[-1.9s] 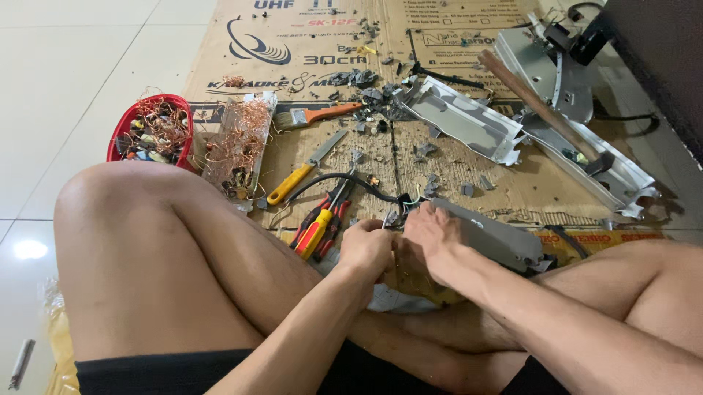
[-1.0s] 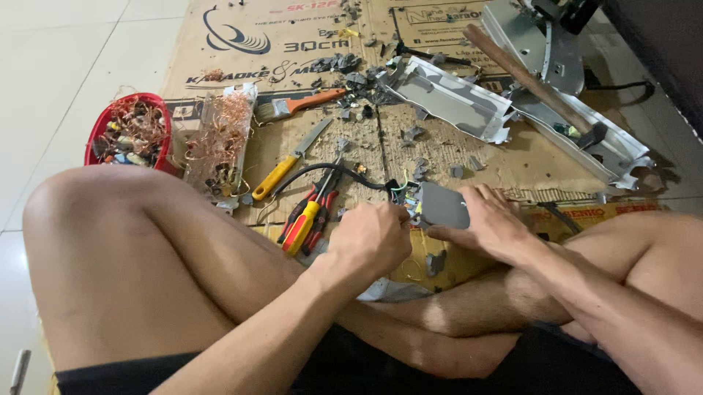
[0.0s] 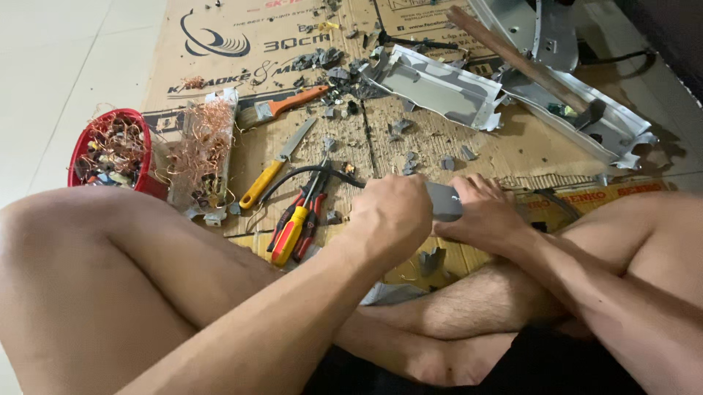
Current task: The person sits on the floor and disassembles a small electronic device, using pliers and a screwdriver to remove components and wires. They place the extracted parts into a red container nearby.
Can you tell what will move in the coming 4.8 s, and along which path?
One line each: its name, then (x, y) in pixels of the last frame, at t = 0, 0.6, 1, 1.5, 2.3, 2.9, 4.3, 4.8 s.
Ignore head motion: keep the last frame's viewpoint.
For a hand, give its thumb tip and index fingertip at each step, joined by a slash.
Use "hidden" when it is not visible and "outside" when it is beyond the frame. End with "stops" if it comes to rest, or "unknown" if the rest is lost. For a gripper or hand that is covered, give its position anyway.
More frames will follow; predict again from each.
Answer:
gray potted circuit module with black cables: (453, 203) (455, 201) (449, 197) (458, 212) (472, 205) (457, 201) (462, 196) (448, 210)
metal-shaft screwdriver: (404, 204) (407, 206) (413, 206) (404, 220) (406, 212) (407, 206) (425, 209) (404, 215)
left hand: (417, 206)/(409, 221) (421, 232)/(414, 226) (410, 229)/(417, 216) (402, 239)/(409, 234) (450, 209)/(441, 209) (422, 234)/(420, 218) (428, 223)/(430, 206) (399, 228)/(407, 223)
right hand: (430, 226)/(450, 193) (427, 229)/(453, 189) (428, 206)/(430, 167) (420, 163)/(445, 138) (440, 229)/(452, 189) (438, 229)/(453, 192) (429, 213)/(444, 177) (434, 190)/(434, 181)

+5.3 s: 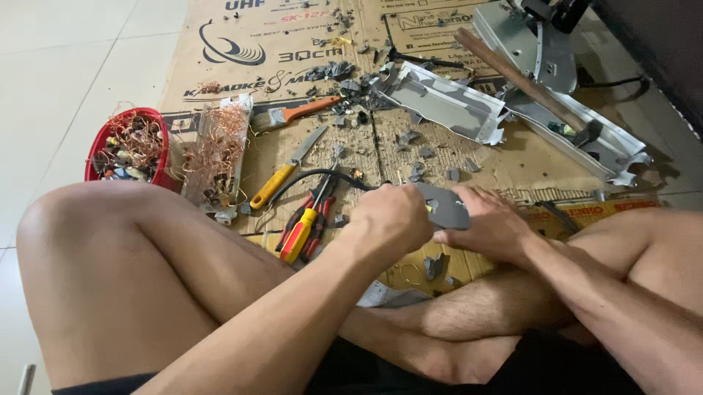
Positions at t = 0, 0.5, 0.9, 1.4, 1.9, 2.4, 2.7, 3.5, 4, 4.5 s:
gray potted circuit module with black cables: (453, 208) (449, 209) (458, 210) (449, 212) (454, 207) (455, 208) (458, 208) (444, 209) (462, 219) (468, 213)
metal-shaft screwdriver: (414, 220) (418, 218) (421, 217) (416, 221) hidden hidden hidden (416, 218) (428, 222) hidden
left hand: (415, 224)/(409, 232) (420, 259)/(407, 258) (422, 225)/(421, 220) (411, 231)/(414, 226) (416, 214)/(409, 231) (417, 206)/(411, 216) (422, 247)/(419, 252) (407, 229)/(414, 228) (422, 243)/(427, 244) (438, 209)/(435, 221)
right hand: (429, 237)/(452, 190) (433, 237)/(451, 194) (447, 235)/(450, 192) (437, 223)/(438, 216) (428, 230)/(454, 191) (435, 225)/(452, 193) (425, 226)/(456, 194) (431, 219)/(431, 210) (442, 193)/(471, 172) (450, 237)/(466, 205)

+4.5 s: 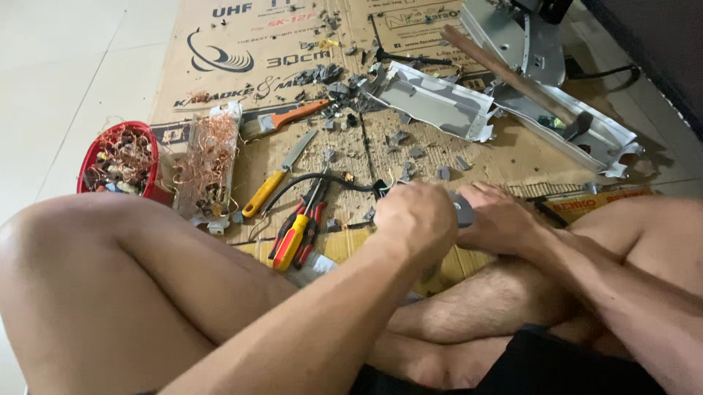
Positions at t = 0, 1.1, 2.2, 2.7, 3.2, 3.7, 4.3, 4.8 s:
gray potted circuit module with black cables: (461, 211) (457, 208) (443, 204) (444, 206) (442, 204) (459, 211) stops
metal-shaft screwdriver: hidden (429, 220) (422, 211) (427, 210) (427, 208) (427, 207) (425, 215) (399, 215)
large gray rubber potting chunk: hidden hidden hidden hidden (457, 169) (473, 193) (515, 134) (515, 134)
left hand: (428, 209)/(427, 220) (431, 231)/(432, 229) (415, 220)/(410, 233) (417, 220)/(412, 232) (418, 218)/(415, 230) (415, 219)/(412, 232) (415, 224)/(412, 238) (398, 231)/(398, 241)
right hand: (444, 236)/(459, 203) (449, 236)/(459, 201) (431, 223)/(423, 201) (438, 206)/(435, 200) (444, 197)/(441, 194) (490, 171)/(489, 172) (453, 195)/(477, 181) (454, 210)/(466, 199)

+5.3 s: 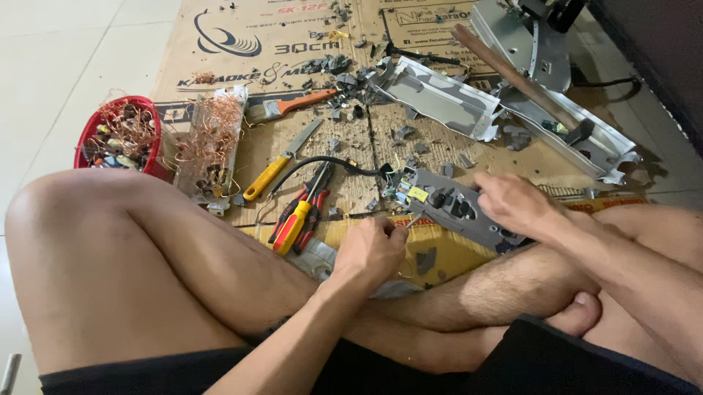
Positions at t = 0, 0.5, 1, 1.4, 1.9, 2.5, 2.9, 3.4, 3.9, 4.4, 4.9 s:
gray potted circuit module with black cables: (461, 208) (461, 208) (457, 210) (448, 207) (449, 207) (450, 203) (442, 201) (439, 204) (441, 200) (441, 200) (449, 223)
metal-shaft screwdriver: (414, 221) (413, 219) (393, 213) (399, 207) (405, 201) (411, 194) hidden hidden hidden (409, 198) hidden
left hand: (407, 234)/(401, 241) (399, 227)/(395, 234) (390, 223)/(396, 219) (390, 200)/(389, 204) (416, 189)/(408, 194) (411, 230)/(414, 211) (419, 220)/(416, 219) (425, 181)/(416, 192) (417, 208)/(417, 213) (412, 214)/(409, 214) (431, 196)/(417, 206)
right hand: (477, 198)/(482, 207) (463, 185)/(472, 180) (456, 233)/(450, 188) (420, 226)/(438, 191) (423, 223)/(441, 198) (428, 215)/(449, 196) (415, 217)/(440, 197) (404, 211)/(442, 198) (413, 217)/(445, 194) (418, 190)/(431, 192) (424, 187)/(429, 206)

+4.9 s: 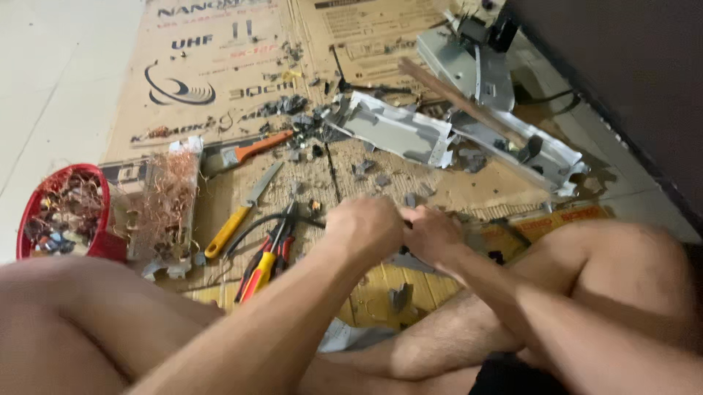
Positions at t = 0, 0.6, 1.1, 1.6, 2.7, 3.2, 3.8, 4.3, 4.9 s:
gray potted circuit module with black cables: (417, 252) (411, 248) (405, 238) (409, 246) (412, 235) (411, 231) (412, 249) (404, 240) (405, 231)
metal-shaft screwdriver: hidden hidden (378, 230) (376, 229) hidden hidden (373, 246) stops
left hand: (394, 231)/(382, 243) (378, 256)/(384, 253) (374, 252)/(380, 237) (371, 248)/(377, 232) (379, 239)/(376, 252) (368, 265)/(375, 241) (374, 255)/(380, 245) (372, 261)/(376, 253) (377, 257)/(377, 252)
right hand: (388, 221)/(397, 237) (390, 219)/(396, 225) (389, 231)/(392, 214) (390, 222)/(392, 216) (387, 249)/(407, 219) (389, 245)/(410, 214) (368, 235)/(383, 214) (382, 218)/(384, 209) (390, 232)/(402, 217)

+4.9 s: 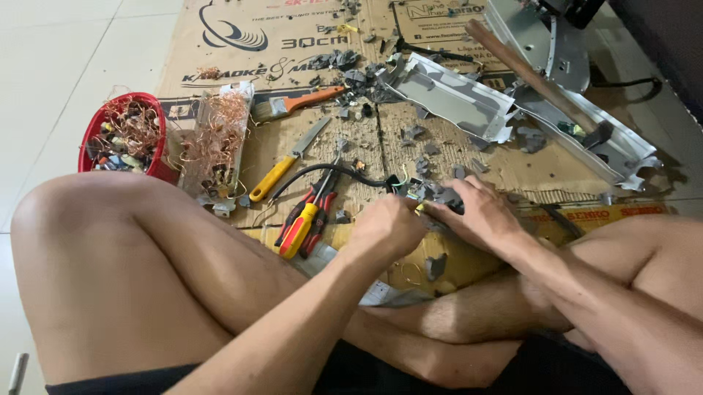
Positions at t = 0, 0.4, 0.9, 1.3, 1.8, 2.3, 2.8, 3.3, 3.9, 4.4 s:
gray potted circuit module with black cables: (450, 204) (450, 206) (450, 206) (454, 212) (445, 203) (446, 205) (453, 221) stops
metal-shaft screwdriver: (420, 208) hidden hidden hidden hidden (418, 210) (419, 205) (415, 215) (404, 202) (404, 220)
left hand: (424, 223)/(421, 220) (413, 220)/(404, 225) (418, 202)/(408, 216) (439, 202)/(425, 202) (434, 244)/(423, 222) (419, 225)/(429, 212) (417, 228)/(424, 207) (417, 226)/(421, 209) (407, 217)/(402, 209) (402, 231)/(397, 233)
right hand: (436, 202)/(448, 191) (419, 229)/(447, 189) (418, 223)/(448, 188) (421, 226)/(452, 192) (420, 228)/(445, 188) (428, 200)/(425, 178) (425, 197)/(441, 193) (452, 197)/(472, 191) (473, 221)/(435, 189) (434, 207)/(440, 205)

